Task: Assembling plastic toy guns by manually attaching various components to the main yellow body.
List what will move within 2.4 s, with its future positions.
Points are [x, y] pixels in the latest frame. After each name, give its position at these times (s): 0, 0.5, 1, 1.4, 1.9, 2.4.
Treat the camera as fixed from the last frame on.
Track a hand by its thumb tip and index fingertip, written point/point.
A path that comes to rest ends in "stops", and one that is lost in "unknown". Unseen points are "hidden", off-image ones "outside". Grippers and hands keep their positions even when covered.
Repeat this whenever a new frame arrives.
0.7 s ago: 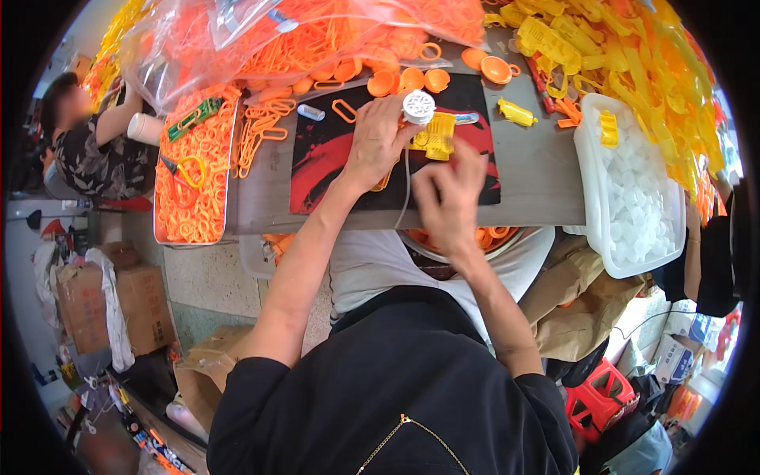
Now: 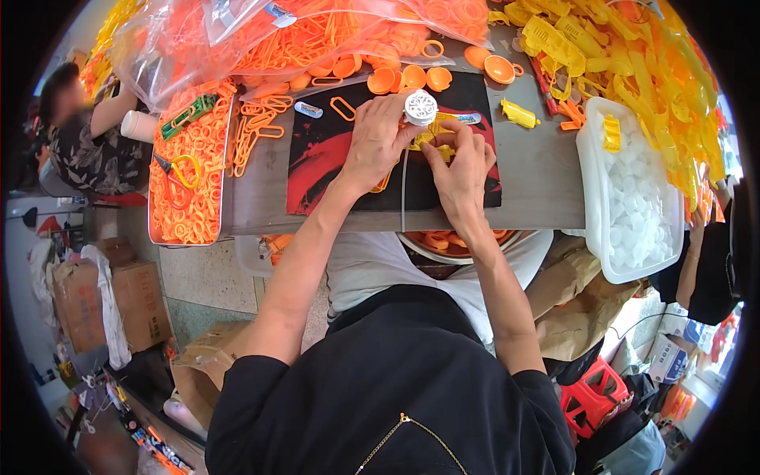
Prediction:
white cylindrical mechanism with tube: [419, 108] [420, 108] [421, 111] [426, 111] [412, 111] [436, 120]
left hand: [422, 128]/[415, 94] [422, 128]/[417, 94] [422, 129]/[418, 95] [424, 129]/[422, 96] [404, 123]/[414, 92] [415, 129]/[436, 110]
right hand: [427, 145]/[437, 134] [422, 156]/[429, 140] [417, 167]/[429, 136] [441, 162]/[452, 113] [422, 162]/[459, 93] [421, 159]/[467, 97]

